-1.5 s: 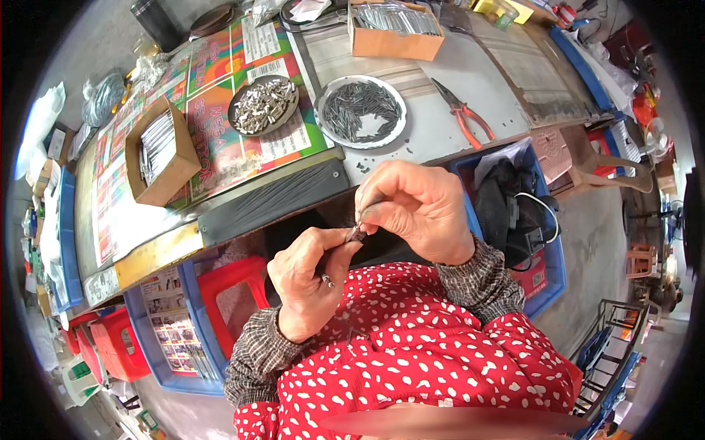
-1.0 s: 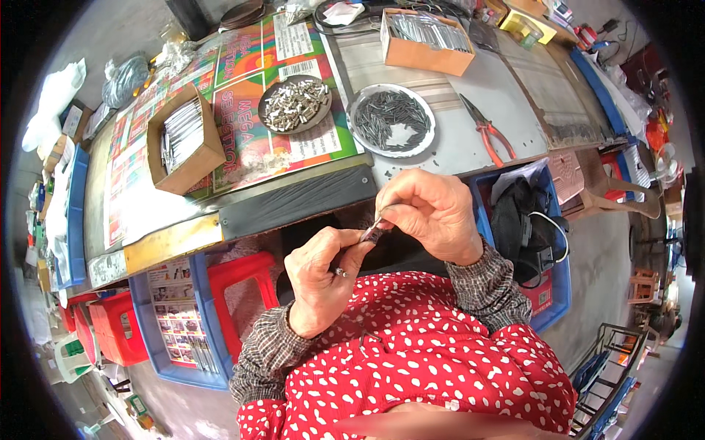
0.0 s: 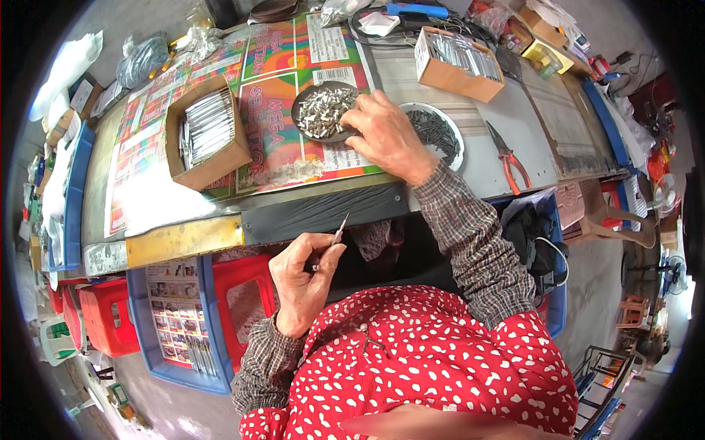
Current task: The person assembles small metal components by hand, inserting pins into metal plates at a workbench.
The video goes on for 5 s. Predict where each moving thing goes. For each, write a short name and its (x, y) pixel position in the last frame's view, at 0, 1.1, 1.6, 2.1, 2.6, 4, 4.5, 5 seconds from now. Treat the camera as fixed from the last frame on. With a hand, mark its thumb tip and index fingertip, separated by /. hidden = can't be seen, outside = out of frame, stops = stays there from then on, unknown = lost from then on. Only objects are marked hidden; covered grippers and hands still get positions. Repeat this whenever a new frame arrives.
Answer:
slim silver metal handle: (334, 241) (379, 251) (381, 247) (387, 256) (388, 250) (377, 253) stops
thin dark metal pin: (346, 219) (397, 231) hidden hidden hidden hidden hidden hidden
small silver metal sleeve: hidden (411, 227) (405, 236) (407, 244) (407, 237) hidden hidden hidden
left hand: (338, 248)/(330, 244) (381, 259)/(375, 254) (377, 252)/(375, 245) (390, 264)/(385, 257) (392, 257)/(383, 255) (392, 251)/(382, 249) (387, 249)/(378, 246) (387, 247)/(378, 244)
right hand: (351, 138)/(351, 123) (419, 228)/(417, 219) (418, 234)/(416, 226) (405, 250)/(402, 242) (401, 240)/(409, 239) (396, 233)/(403, 231) (399, 230)/(406, 230) (394, 233)/(405, 234)

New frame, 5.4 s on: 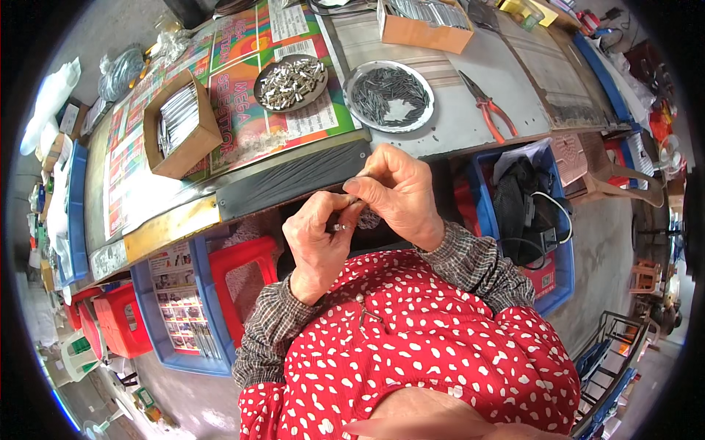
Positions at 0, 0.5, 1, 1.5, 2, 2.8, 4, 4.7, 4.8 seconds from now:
slim silver metal handle: (343, 211) (344, 210) (347, 217) (352, 211) (355, 214) (354, 220) (171, 129) hidden hidden
left hand: (356, 205)/(346, 206) (357, 205)/(347, 204) (364, 211)/(353, 213) (359, 215)/(351, 215) (362, 220)/(353, 218) (363, 220)/(353, 218) (156, 138)/(166, 128) stops
right hand: (348, 183)/(366, 185) (347, 185)/(362, 185) (353, 192)/(375, 194) (367, 181)/(369, 178) (370, 186)/(371, 184) (359, 197)/(371, 197) (353, 174)/(357, 176) (352, 179)/(356, 181) (351, 181)/(357, 183)

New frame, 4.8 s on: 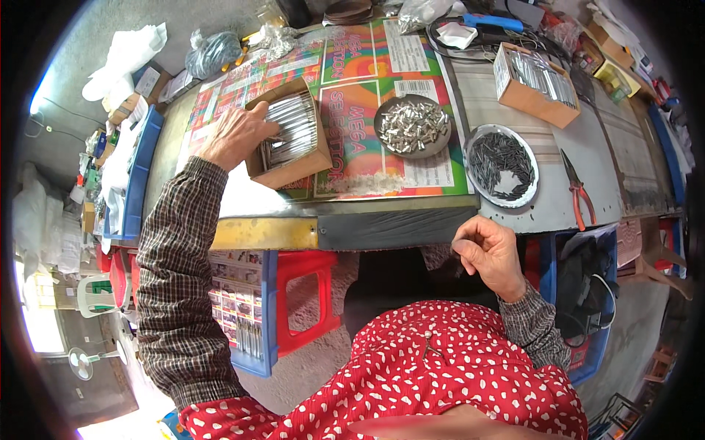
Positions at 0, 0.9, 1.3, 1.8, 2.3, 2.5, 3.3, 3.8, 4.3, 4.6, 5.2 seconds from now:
slim silver metal handles: hidden (264, 132) (262, 132) (237, 128) (345, 218) (347, 220) (376, 247) (401, 257) (405, 268) (420, 273) (435, 428)
thin dark metal pin: hidden hidden hidden hidden hidden hidden hidden hidden hidden (516, 182) (503, 219)
left hand: (257, 134)/(266, 133) (250, 128)/(253, 129) (248, 126)/(258, 120) (256, 115)/(267, 117) (363, 213)/(368, 207) (364, 219)/(367, 213) (392, 246)/(393, 237) (417, 256)/(422, 248) (419, 270)/(425, 258) (428, 287)/(431, 270) (440, 418)/(461, 427)
right hand: (454, 242)/(457, 243) (450, 244)/(454, 246) (449, 245)/(453, 247) (447, 248)/(452, 247) (523, 185)/(525, 180) (521, 181)/(519, 174) (500, 173)/(505, 168) (505, 174)/(511, 170) (507, 174)/(514, 170) (516, 190)/(521, 184) (508, 227)/(508, 210)

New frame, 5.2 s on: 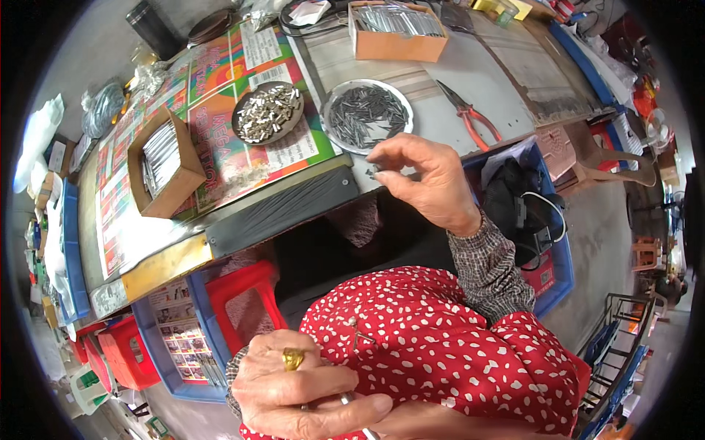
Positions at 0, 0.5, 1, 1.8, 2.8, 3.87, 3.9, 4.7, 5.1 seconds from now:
slim silver metal handles: (355, 412) (356, 415) (363, 427) hidden hidden (351, 266) (351, 267) (346, 251) (335, 241)
thin dark metal pin: (374, 168) (376, 173) (371, 179) (370, 179) (367, 184) (373, 246) (372, 247) (359, 230) (341, 222)
left hand: (363, 400)/(381, 406) (380, 414)/(378, 402) (375, 419)/(376, 405) (367, 421)/(387, 413) (366, 423)/(392, 410) (354, 272)/(355, 259) (354, 271)/(354, 259) (351, 255)/(347, 248) (334, 246)/(334, 237)
right hand: (384, 174)/(375, 157) (383, 182)/(375, 170) (375, 185)/(372, 174) (374, 186)/(371, 176) (373, 191)/(365, 179) (382, 238)/(377, 233) (382, 238)/(376, 233) (365, 229)/(359, 224) (345, 218)/(347, 212)

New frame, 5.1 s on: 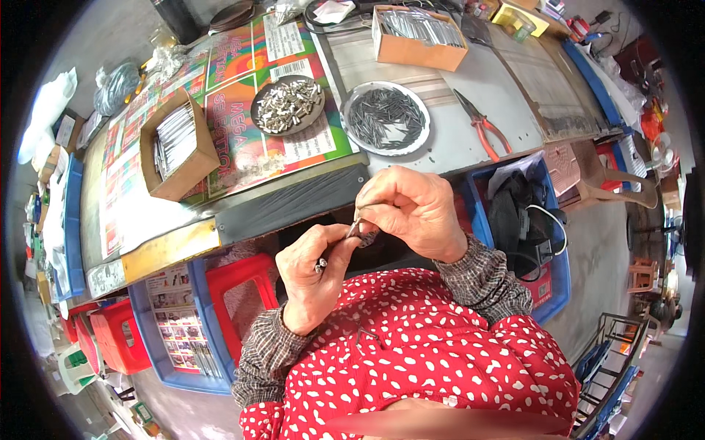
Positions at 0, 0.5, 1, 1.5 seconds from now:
slim silver metal handles: (348, 234) (312, 228) (309, 228) (306, 228)
thin dark metal pin: (358, 214) (322, 205) (318, 207) (315, 204)
left hand: (347, 239)/(347, 231) (315, 234)/(311, 228) stops
right hand: (362, 212)/(365, 206) (329, 115)/(324, 96) (331, 114)/(322, 99) (328, 111)/(326, 105)

